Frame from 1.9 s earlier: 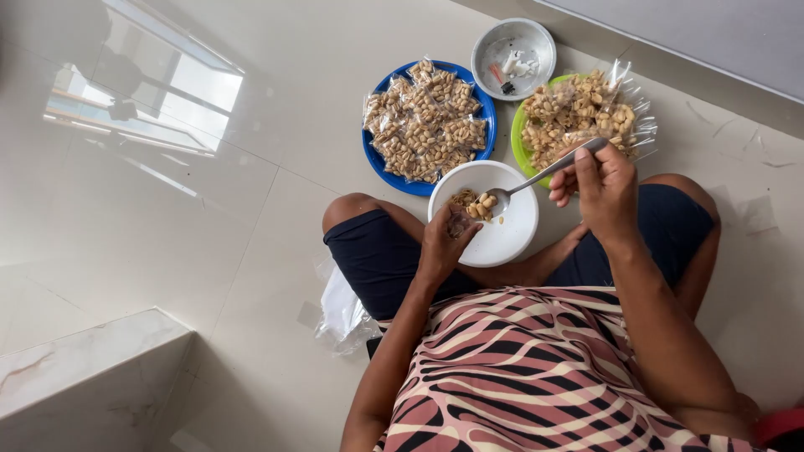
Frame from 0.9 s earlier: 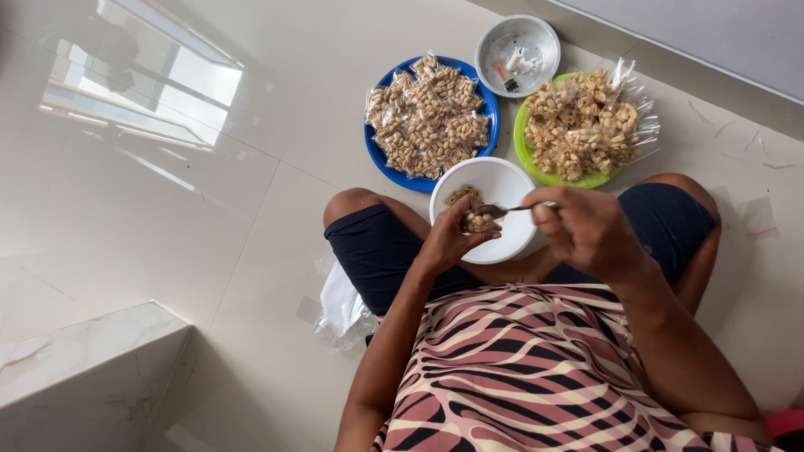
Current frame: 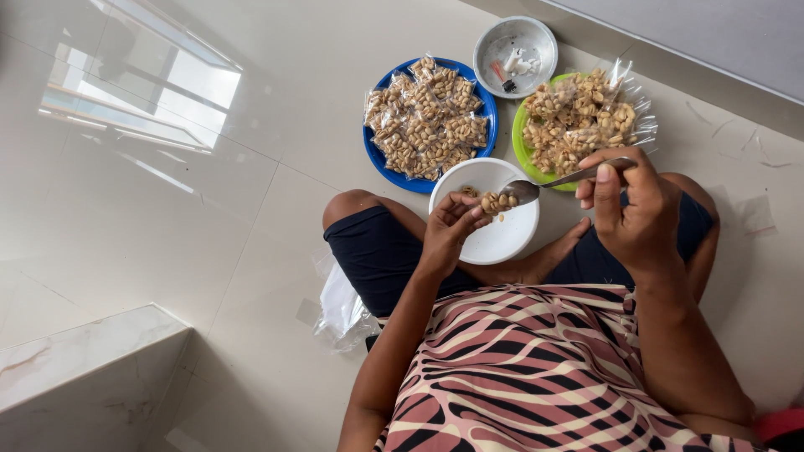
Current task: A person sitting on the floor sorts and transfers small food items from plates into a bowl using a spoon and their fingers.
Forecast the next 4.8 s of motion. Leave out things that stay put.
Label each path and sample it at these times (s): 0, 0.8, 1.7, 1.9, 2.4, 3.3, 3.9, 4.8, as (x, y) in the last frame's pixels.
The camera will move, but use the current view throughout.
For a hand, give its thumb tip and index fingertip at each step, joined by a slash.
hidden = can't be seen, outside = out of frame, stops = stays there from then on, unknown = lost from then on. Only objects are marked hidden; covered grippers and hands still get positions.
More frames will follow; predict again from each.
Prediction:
metal spoon: (565, 180) (558, 187) (568, 192) (564, 194) (562, 194) (538, 185) (525, 187) (522, 197)
small clear plastic bag of peanuts: (494, 203) (483, 207) (484, 205) (479, 206) (479, 198) (463, 198) (430, 210) (470, 208)
left hand: (478, 211)/(474, 206) (485, 220)/(480, 190) (470, 201)/(477, 195) (464, 201)/(472, 195) (480, 208)/(476, 189) (441, 194)/(456, 186) (409, 206)/(423, 201) (450, 204)/(471, 197)
right hand: (604, 167)/(590, 165) (597, 171)/(584, 174) (614, 177)/(599, 179) (606, 182)/(594, 182) (600, 196)/(586, 191) (558, 168)/(552, 171) (563, 169)/(547, 171) (552, 183)/(539, 185)

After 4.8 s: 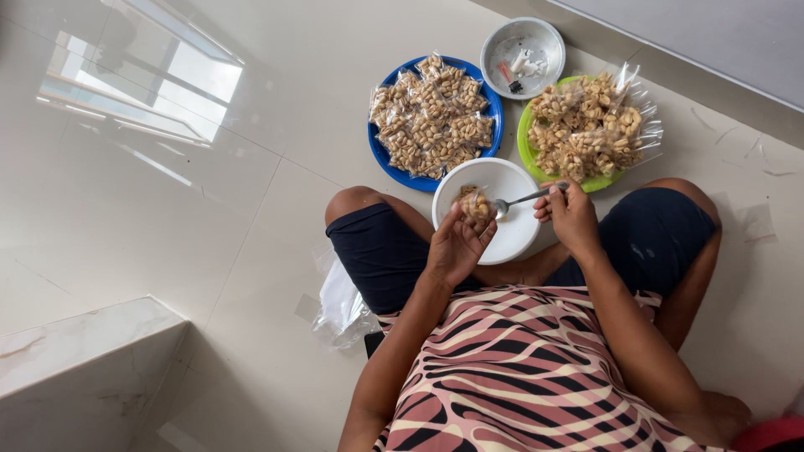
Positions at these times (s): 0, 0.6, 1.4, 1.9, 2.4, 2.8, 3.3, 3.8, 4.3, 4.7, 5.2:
small clear plastic bag of peanuts: (475, 207) (497, 222) (493, 228) (501, 221) (488, 219) (489, 222) (513, 183) hidden hidden hidden hidden
left hand: (455, 203)/(476, 196) (501, 218)/(495, 197) (495, 206)/(491, 208) (501, 211)/(499, 210) (485, 216)/(481, 217) (476, 209)/(475, 215) (464, 202)/(454, 181) (341, 229)/(331, 215) (317, 263)/(308, 254) (350, 289)/(337, 275) (335, 280)/(324, 273)
right hand: (557, 185)/(543, 187) (496, 206)/(500, 200) (494, 206)/(488, 217) (486, 230)/(485, 225) (479, 239)/(482, 204) (485, 213)/(486, 210) (528, 169)/(526, 168) (587, 117)/(594, 110) (603, 112)/(620, 95) (631, 144)/(638, 130) (613, 164)/(620, 145)

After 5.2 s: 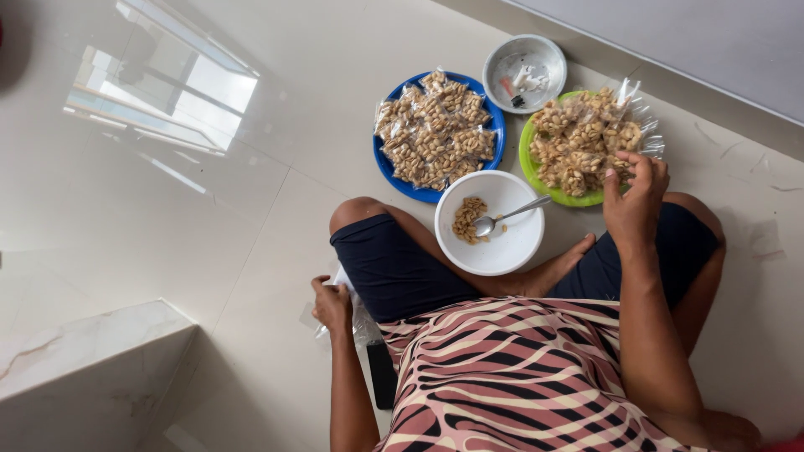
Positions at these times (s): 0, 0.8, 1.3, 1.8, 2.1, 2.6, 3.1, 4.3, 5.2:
small clear plastic bag of peanuts: hidden (331, 280) (294, 273) (468, 220) (463, 218) (448, 208) (453, 207) (477, 217) (489, 229)
left hand: (338, 287)/(328, 280) (339, 285)/(324, 273) (300, 271)/(289, 259) (469, 210)/(468, 208) (457, 203)/(458, 206) (431, 186)/(434, 198) (430, 184)/(436, 196) (465, 205)/(462, 204) (497, 240)/(495, 217)
right hand: (612, 174)/(618, 155) (622, 181)/(627, 161) (607, 176)/(614, 155) (541, 192)/(536, 177) (528, 197)/(519, 185) (495, 219)/(483, 221) (485, 227)/(470, 214) (507, 210)/(495, 205) (495, 257)/(480, 234)

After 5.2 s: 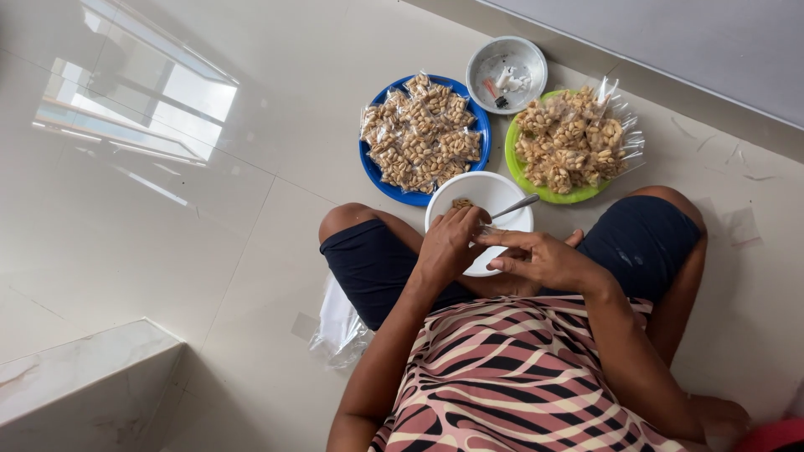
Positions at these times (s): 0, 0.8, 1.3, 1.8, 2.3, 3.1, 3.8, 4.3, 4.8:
metal spoon: (505, 212) (497, 219) (494, 193) (501, 210) (501, 257) (534, 224) (551, 218) (558, 220) (559, 225)
small clear plastic bag of peanuts: (482, 235) (455, 226) (442, 227) (444, 229) (448, 235) (463, 228) (463, 225) (469, 225) (472, 228)
left hand: (490, 244)/(487, 222) (478, 234)/(460, 222) (467, 231)/(448, 224) (467, 232)/(449, 225) (471, 236)/(453, 226) (472, 235)/(461, 223) (452, 237)/(468, 213) (467, 224)/(460, 223) (461, 219)/(458, 221)
right hand: (491, 263)/(474, 240) (511, 212)/(516, 211) (521, 193)/(519, 193) (524, 218)/(516, 214) (518, 257)/(502, 255) (570, 224)/(556, 220) (591, 217)/(574, 218) (602, 221)/(584, 221) (604, 224)/(586, 224)

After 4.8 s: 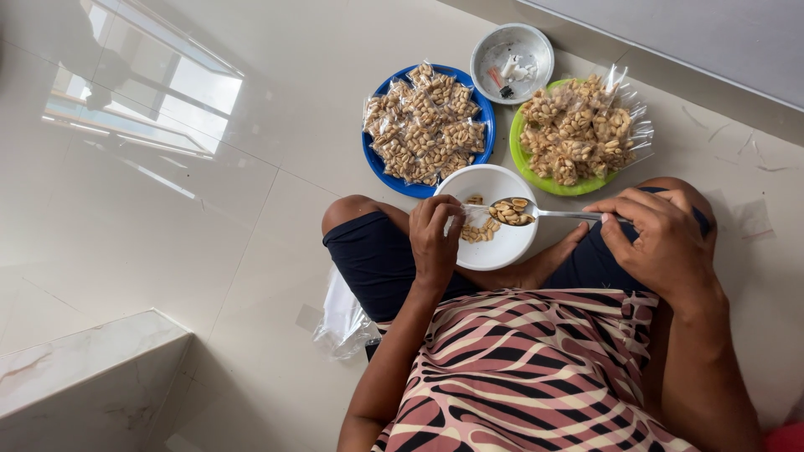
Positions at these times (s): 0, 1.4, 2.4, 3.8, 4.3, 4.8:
metal spoon: (560, 215) (514, 220) (555, 186) (513, 237) (558, 195) (515, 213)
small clear plastic bag of peanuts: (472, 218) (490, 231) (463, 210) (437, 219) (472, 229) (482, 234)
left hand: (461, 209)/(458, 211) (510, 240)/(505, 198) (473, 218)/(467, 204) (448, 219)/(445, 206) (472, 247)/(479, 234) (489, 256)/(504, 228)
right hand: (606, 214)/(588, 214) (524, 217)/(521, 210) (593, 176)/(585, 174) (536, 241)/(527, 234) (609, 185)/(590, 185) (542, 206)/(520, 205)

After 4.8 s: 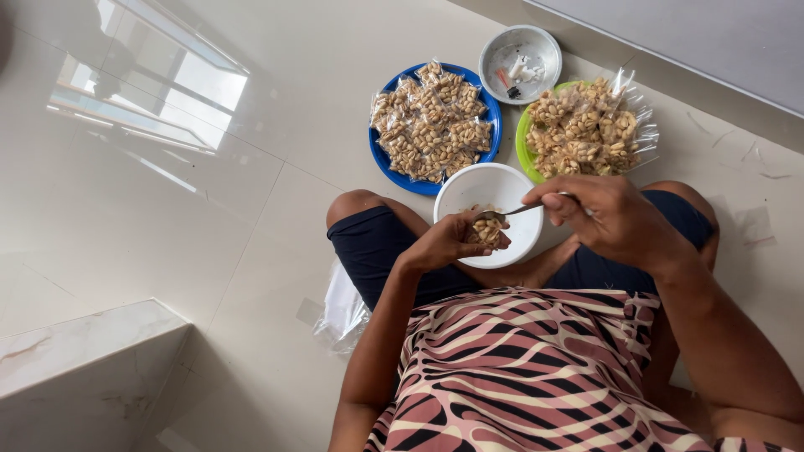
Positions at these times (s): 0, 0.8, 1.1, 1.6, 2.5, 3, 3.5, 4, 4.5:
metal spoon: (521, 208) (525, 218) (560, 203) (531, 197) (574, 161) (530, 192) (527, 206) (530, 185) (517, 202)
small clear plastic bag of peanuts: (486, 231) (492, 230) (492, 221) (455, 201) (464, 218) (476, 219) (486, 220) (467, 208) (459, 207)
left hand: (493, 253)/(508, 225) (499, 240)/(512, 219) (494, 234)/(509, 215) (466, 210)/(469, 185) (474, 229)/(483, 211) (480, 234)/(491, 207) (491, 235)/(505, 207) (464, 192)/(471, 187) (454, 179)/(465, 188)
right hand: (549, 202)/(527, 201) (553, 221)/(535, 215) (613, 218)/(579, 204) (548, 170)/(544, 181) (637, 129)/(608, 144) (568, 185)/(542, 186) (552, 214)/(535, 207) (555, 163)/(541, 172) (554, 174)/(534, 185)

